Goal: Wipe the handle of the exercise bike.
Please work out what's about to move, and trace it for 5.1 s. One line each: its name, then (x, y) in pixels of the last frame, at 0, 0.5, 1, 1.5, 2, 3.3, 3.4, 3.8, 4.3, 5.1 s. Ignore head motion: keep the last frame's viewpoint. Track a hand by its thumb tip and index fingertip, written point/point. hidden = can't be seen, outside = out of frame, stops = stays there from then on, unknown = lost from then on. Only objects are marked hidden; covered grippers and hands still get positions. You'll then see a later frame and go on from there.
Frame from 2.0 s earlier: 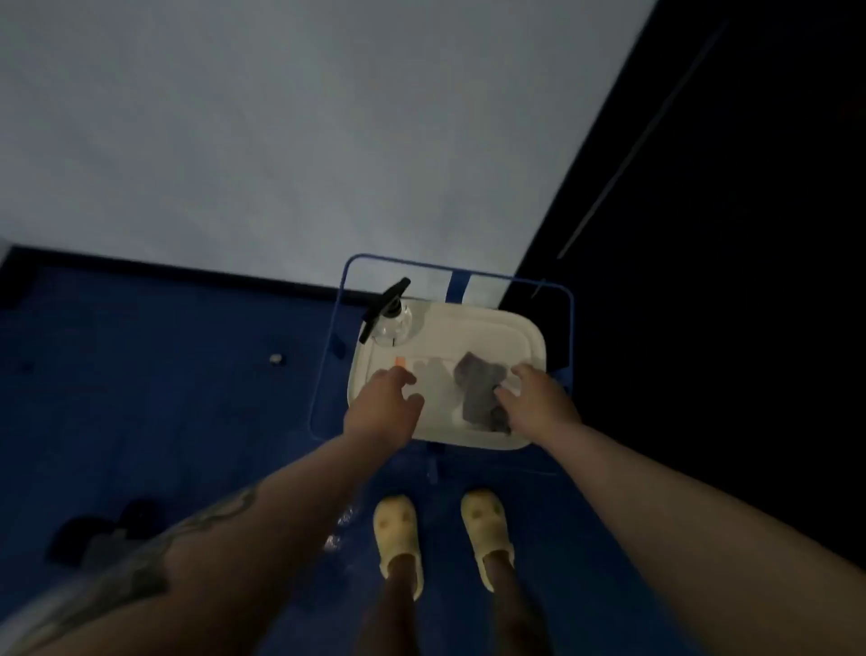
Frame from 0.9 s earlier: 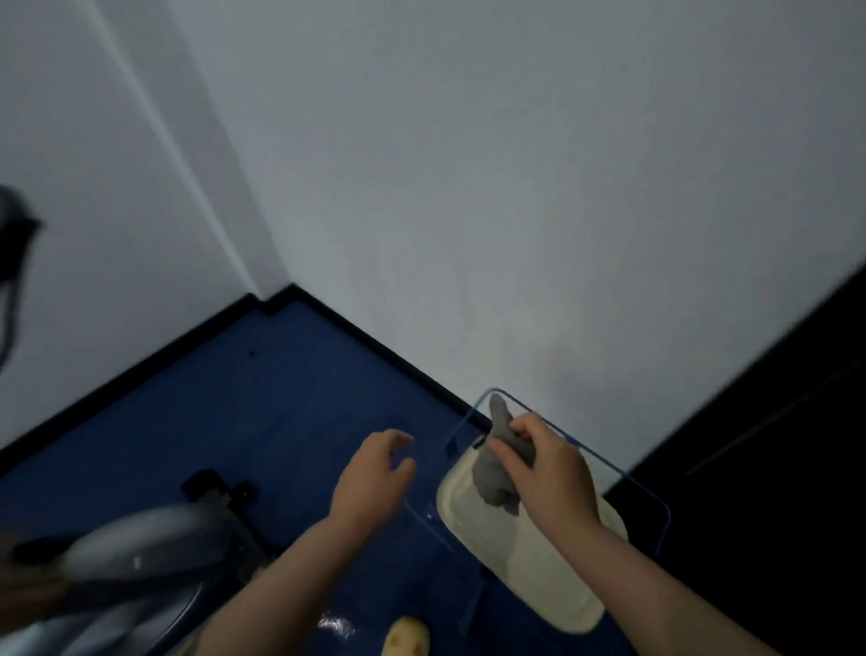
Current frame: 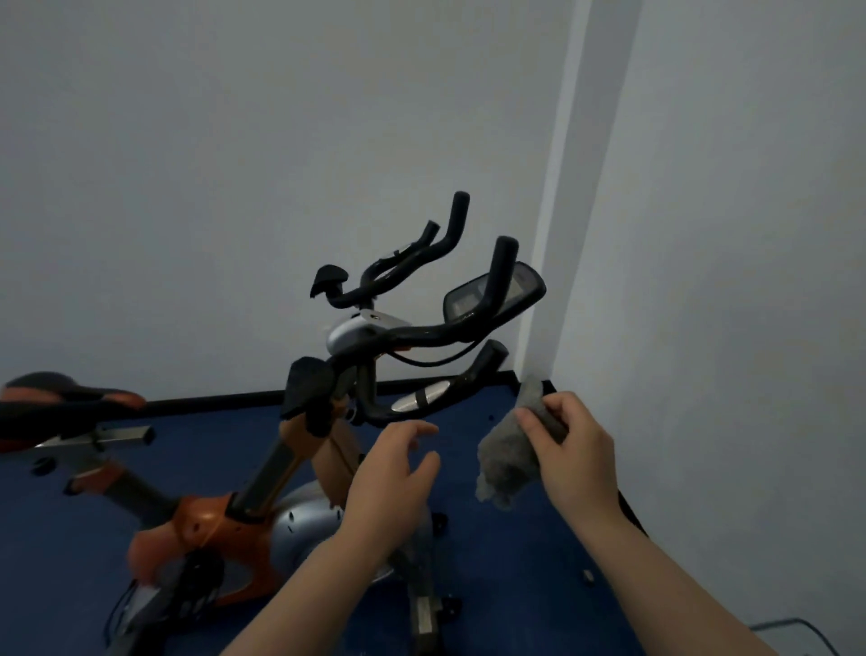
gray cleaning cloth: (511, 450) (507, 352) (479, 351) (473, 349) (481, 359) (465, 384) (443, 403) (438, 405) (418, 380) (360, 384)
left hand: (436, 451)/(440, 426) (420, 398)/(429, 382) (426, 403)/(432, 380) (425, 408)/(431, 380) (400, 417)/(405, 390) (407, 412)/(420, 386) (405, 415)/(420, 386) (391, 418)/(407, 390) (346, 392)/(362, 378) (302, 366)/(315, 350)
right hand: (521, 412)/(533, 421) (499, 324)/(512, 325) (476, 357)/(475, 335) (476, 365)/(469, 361) (426, 406)/(415, 382) (477, 379)/(501, 355) (458, 391)/(478, 368) (461, 386)/(480, 367) (370, 410)/(379, 389) (356, 367)/(374, 369)

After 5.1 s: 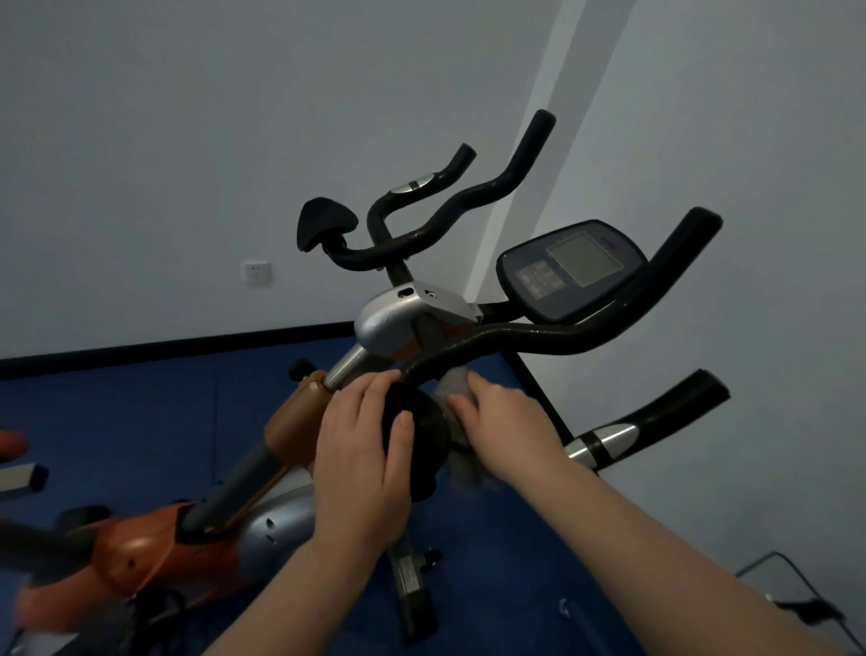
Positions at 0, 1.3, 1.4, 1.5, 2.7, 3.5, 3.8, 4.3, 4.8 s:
gray cleaning cloth: (457, 413) (643, 403) (646, 403) (670, 383) (673, 427) (470, 421) (462, 403) (466, 415) (465, 411)
left hand: (404, 412)/(401, 373) (566, 431)/(564, 401) (572, 433)/(570, 408) (572, 433)/(566, 412) (566, 447)/(564, 412) (423, 407)/(432, 379) (408, 412)/(425, 384) (410, 407)/(425, 377) (403, 403)/(422, 378)
right hand: (451, 388)/(462, 382) (563, 457)/(563, 429) (589, 455)/(587, 414) (627, 436)/(625, 399) (635, 450)/(694, 409) (455, 458)/(492, 418) (443, 410)/(472, 407) (453, 437)/(484, 396) (450, 414)/(485, 401)

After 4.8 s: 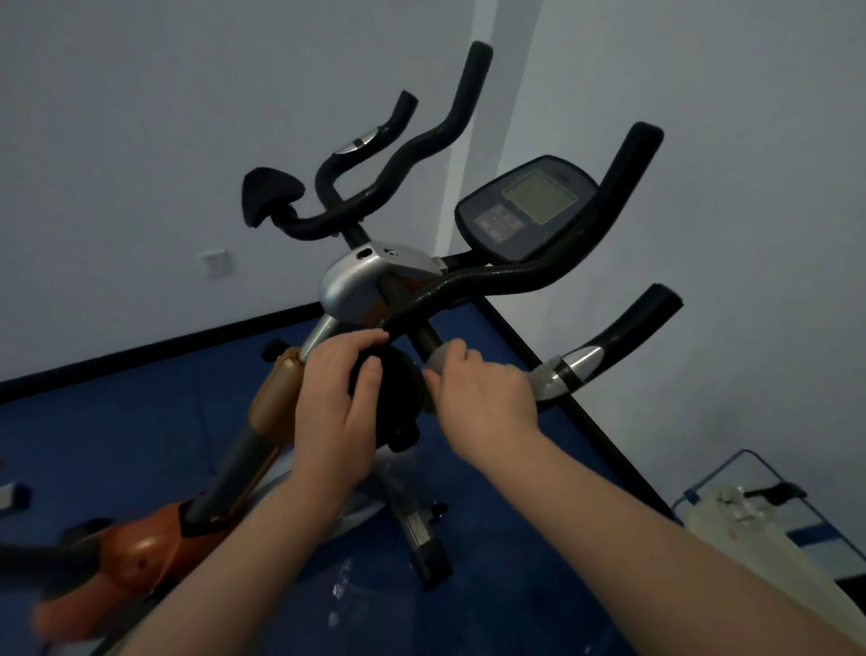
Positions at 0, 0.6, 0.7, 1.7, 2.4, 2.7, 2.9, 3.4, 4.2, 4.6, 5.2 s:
gray cleaning cloth: (440, 360) (382, 344) (360, 353) (350, 380) (398, 379) (377, 360) (404, 361) (397, 364) (414, 364) (370, 332) (398, 390)
left hand: (373, 357)/(389, 331) (320, 378)/(336, 348) (314, 376)/(334, 352) (297, 369)/(327, 368) (301, 361)/(330, 360) (300, 348)/(333, 352) (308, 346)/(340, 350) (341, 359)/(348, 344) (341, 361)/(345, 352) (331, 361)/(341, 356) (333, 338)/(352, 336)
right hand: (425, 365)/(458, 348) (372, 351)/(370, 336) (353, 375)/(353, 354) (330, 408)/(335, 391) (320, 424)/(320, 409) (362, 368)/(357, 356) (336, 414)/(337, 402) (385, 360)/(402, 337) (390, 354)/(414, 365) (363, 349)/(354, 316) (387, 386)/(370, 370)

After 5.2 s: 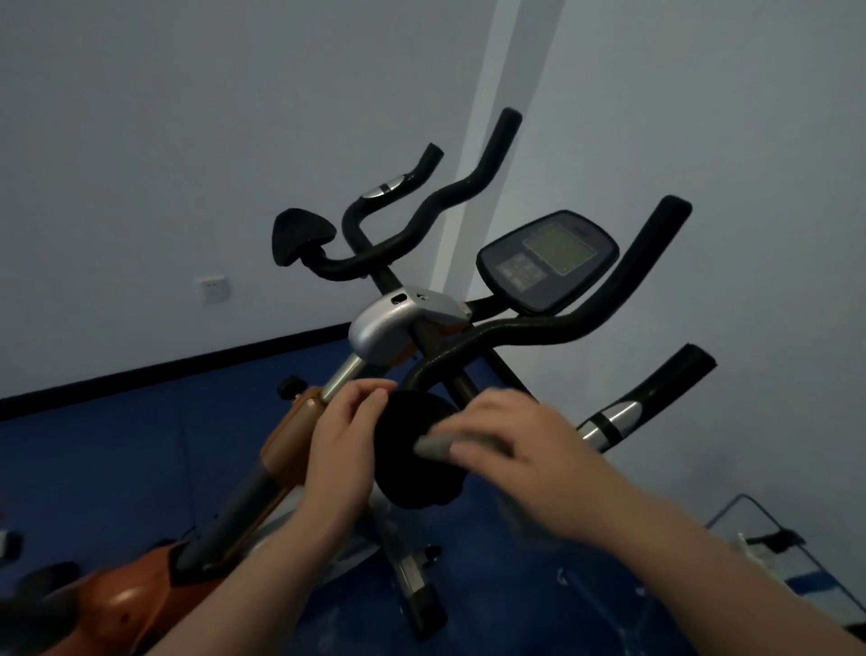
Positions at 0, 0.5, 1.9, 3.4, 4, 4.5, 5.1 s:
gray cleaning cloth: (460, 446) (406, 359) (571, 305) (453, 329) (609, 269) (696, 245) (648, 211)
left hand: (380, 387)/(400, 386) (385, 369)/(389, 399) (472, 333)/(488, 322) (391, 355)/(417, 365) (533, 319)/(545, 305) stops
right hand: (452, 443)/(427, 424) (427, 385)/(395, 382) (564, 311)/(564, 297) (441, 337)/(432, 330) (612, 254)/(597, 242) (717, 206)/(702, 199) (641, 251)/(641, 212)

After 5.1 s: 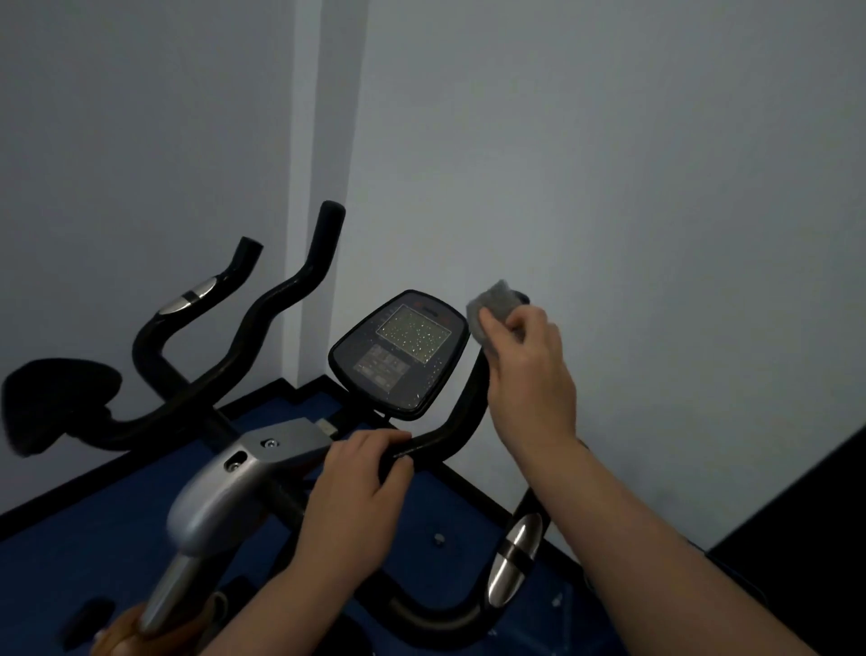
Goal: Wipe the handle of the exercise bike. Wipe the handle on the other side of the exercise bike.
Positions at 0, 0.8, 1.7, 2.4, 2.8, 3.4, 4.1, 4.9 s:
gray cleaning cloth: (492, 310) (478, 397) (442, 407) (262, 571) (287, 513) (271, 510) (304, 429) outside
left hand: (408, 452)/(417, 429) (331, 452)/(352, 442) (272, 525)/(306, 520) (223, 583)/(245, 591) (259, 591)/(280, 580) (258, 603)/(273, 584) (253, 601)/(274, 594) unknown
right hand: (496, 350)/(486, 311) (481, 391)/(471, 373) (451, 415)/(438, 402) (271, 580)/(239, 581) (292, 522)/(280, 502) (275, 517)/(264, 511) (310, 430)/(300, 416) outside

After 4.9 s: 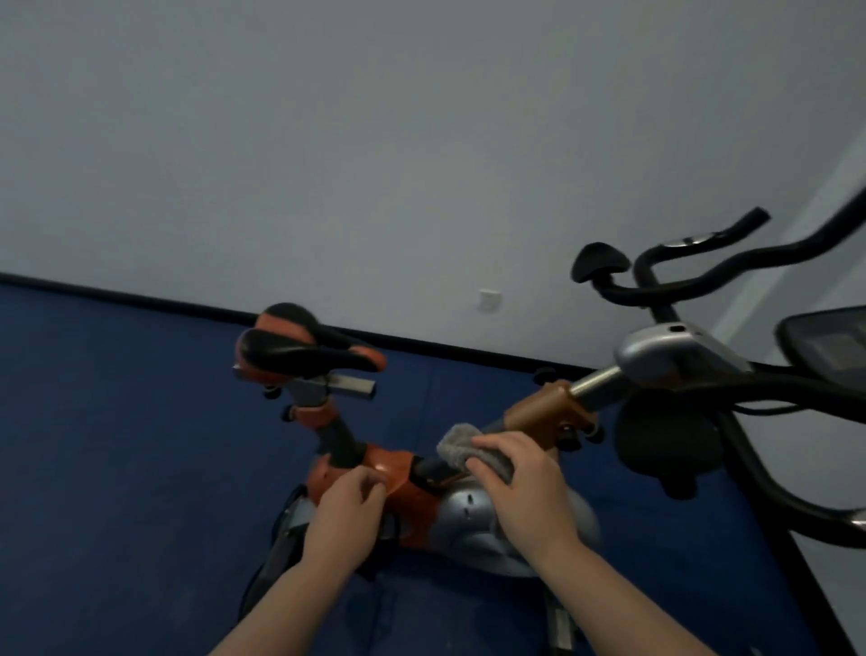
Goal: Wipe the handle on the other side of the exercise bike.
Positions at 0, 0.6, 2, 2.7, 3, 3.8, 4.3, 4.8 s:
gray cleaning cloth: (471, 452) (103, 538) (91, 296) (257, 256) (316, 245) (428, 257) (543, 228) (588, 250)
left hand: (380, 481)/(390, 490) outside (20, 290)/(33, 288) (225, 246)/(231, 246) (287, 241)/(292, 241) (420, 246)/(419, 242) (516, 245)/(518, 244) (597, 234)/(597, 233)
right hand: (467, 460)/(468, 444) (95, 541)/(102, 530) (88, 296)/(93, 292) (255, 255)/(262, 255) (315, 243)/(321, 242) (426, 254)/(434, 258) (540, 230)/(546, 226) (574, 256)/(585, 248)

